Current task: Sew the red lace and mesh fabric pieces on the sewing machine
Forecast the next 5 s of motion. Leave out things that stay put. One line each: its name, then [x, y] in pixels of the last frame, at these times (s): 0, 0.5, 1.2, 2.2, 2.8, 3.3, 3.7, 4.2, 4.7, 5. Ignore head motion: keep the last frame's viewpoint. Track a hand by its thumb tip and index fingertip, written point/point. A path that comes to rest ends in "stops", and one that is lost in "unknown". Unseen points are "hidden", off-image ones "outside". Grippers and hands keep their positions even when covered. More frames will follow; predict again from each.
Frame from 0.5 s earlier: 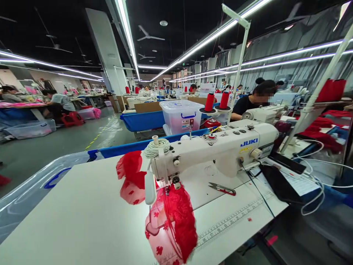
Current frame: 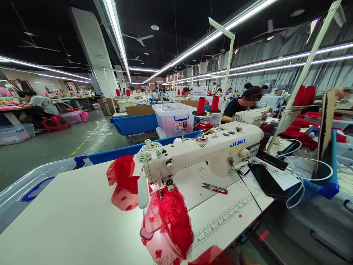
red lace and mesh cup piece: [168, 225] [178, 222] [178, 205] [181, 193] [185, 185] [181, 197] [179, 213] [178, 223] stops
red mesh fabric piece: hidden outside [196, 253] stops

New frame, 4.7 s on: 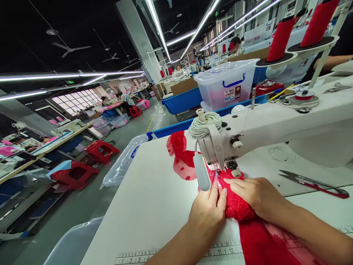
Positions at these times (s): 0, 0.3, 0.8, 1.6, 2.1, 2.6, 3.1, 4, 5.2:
red lace and mesh cup piece: [236, 200] [236, 200] [233, 198] [234, 197] [234, 197] [234, 196] [236, 197] [234, 195] [226, 182]
left hand: [217, 195]/[224, 189] [216, 194]/[222, 187] [213, 192]/[220, 185] [218, 197]/[224, 190] [216, 195]/[222, 189] [221, 198]/[223, 195] [221, 201]/[226, 193] [218, 198]/[223, 188] [214, 184]/[222, 187]
right hand: [237, 190]/[228, 191] [238, 189]/[232, 193] [238, 187]/[234, 192] [241, 184]/[238, 192] [250, 190]/[230, 188] [250, 188]/[237, 193] [249, 186]/[239, 193] [240, 182]/[238, 191] [233, 183]/[233, 190]

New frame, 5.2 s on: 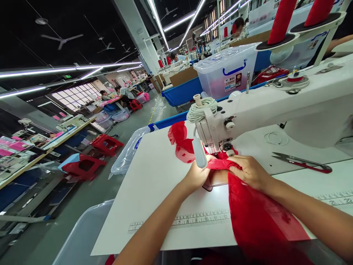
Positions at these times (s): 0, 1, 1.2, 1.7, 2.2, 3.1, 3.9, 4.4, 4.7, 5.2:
red lace and mesh cup piece: [222, 163] [224, 161] [224, 161] [224, 163] [223, 162] [223, 162] [222, 161] [223, 162] [222, 162] [228, 172]
red mesh fabric piece: [259, 217] [259, 217] [259, 217] [259, 217] [260, 209] [260, 210] [259, 210] [259, 211] [258, 211] [255, 210]
left hand: [211, 165]/[218, 167] [221, 162]/[208, 168] [219, 164]/[209, 169] [212, 165]/[209, 170] [214, 165]/[208, 170] [212, 164]/[215, 169] [215, 163]/[216, 169] [220, 167]/[214, 171] [212, 166]/[213, 171] [214, 173]/[220, 175]
right hand: [228, 163]/[228, 170] [233, 166]/[227, 155] [241, 160]/[232, 160] [228, 166]/[226, 162] [232, 160]/[241, 168] [232, 160]/[243, 169] [232, 160]/[240, 168] [232, 161]/[232, 165] [231, 161]/[229, 165] [248, 173]/[229, 176]

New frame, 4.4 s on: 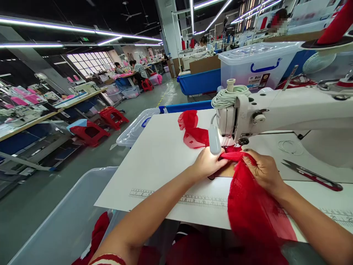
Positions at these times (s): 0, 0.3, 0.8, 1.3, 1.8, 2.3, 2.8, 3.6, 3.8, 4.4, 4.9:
red lace and mesh cup piece: [232, 155] [231, 155] [233, 166] [235, 164] [234, 164] [233, 163] [232, 163] [231, 163] [231, 162] [230, 159] [228, 153]
red mesh fabric piece: [255, 206] [255, 206] [250, 205] [250, 205] [250, 205] [250, 205] [250, 205] [250, 205] [250, 205] [250, 202] [245, 198]
left hand: [227, 160]/[220, 162] [219, 156]/[219, 162] [219, 164]/[224, 167] [238, 177]/[229, 167] [244, 185]/[228, 164] [240, 181]/[226, 161] [239, 184]/[225, 158] [237, 186]/[225, 158] [236, 183]/[225, 157] [220, 159]/[226, 163] [222, 163]/[227, 160]
right hand: [243, 156]/[241, 160] [242, 155]/[238, 159] [253, 171]/[234, 170] [252, 173]/[237, 170] [252, 173]/[237, 169] [250, 169]/[236, 166] [250, 169]/[234, 163] [249, 167]/[233, 163] [247, 166]/[232, 161] [237, 163]/[230, 156] [235, 157]/[231, 158]

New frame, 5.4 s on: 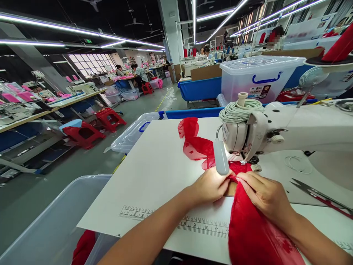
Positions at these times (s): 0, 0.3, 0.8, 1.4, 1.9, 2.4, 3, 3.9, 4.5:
red lace and mesh cup piece: [236, 169] [237, 171] [247, 177] [245, 176] [245, 174] [243, 171] [242, 169] [241, 164] [242, 163]
red mesh fabric piece: [255, 230] [255, 228] [266, 227] [266, 227] [266, 227] [262, 222] [260, 220] [256, 213] [256, 212]
left hand: [228, 182]/[231, 185] [231, 181]/[227, 189] [253, 208]/[233, 195] [259, 222]/[235, 190] [255, 212]/[237, 179] [258, 225]/[234, 182] [257, 214]/[233, 176] [263, 227]/[237, 180] [262, 222]/[237, 179]
right hand: [243, 180]/[236, 177] [245, 181]/[239, 176] [265, 189]/[250, 187] [263, 188]/[250, 188] [261, 180]/[251, 184] [246, 180]/[241, 183] [241, 177]/[244, 181] [248, 182]/[235, 184] [248, 180]/[237, 184]

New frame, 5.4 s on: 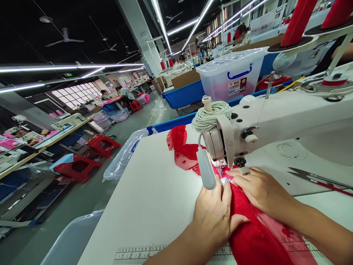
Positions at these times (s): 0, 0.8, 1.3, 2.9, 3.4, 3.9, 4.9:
red lace and mesh cup piece: [221, 171] [217, 169] [197, 152] [193, 162] stops
red mesh fabric piece: [256, 228] [254, 226] [248, 220] [254, 234] [269, 251] [265, 253] [263, 248]
chain of sewn red mesh pieces: [183, 148] [183, 148] [177, 144] [177, 138] stops
left hand: [256, 220]/[230, 182] [224, 203]/[226, 183] [201, 159]/[197, 151] [284, 257]/outside [261, 231]/[267, 228] [252, 239]/[247, 254] [244, 219]/[237, 218]
right hand: [244, 182]/[234, 188] [240, 180]/[234, 187] [246, 171]/[235, 172] unknown

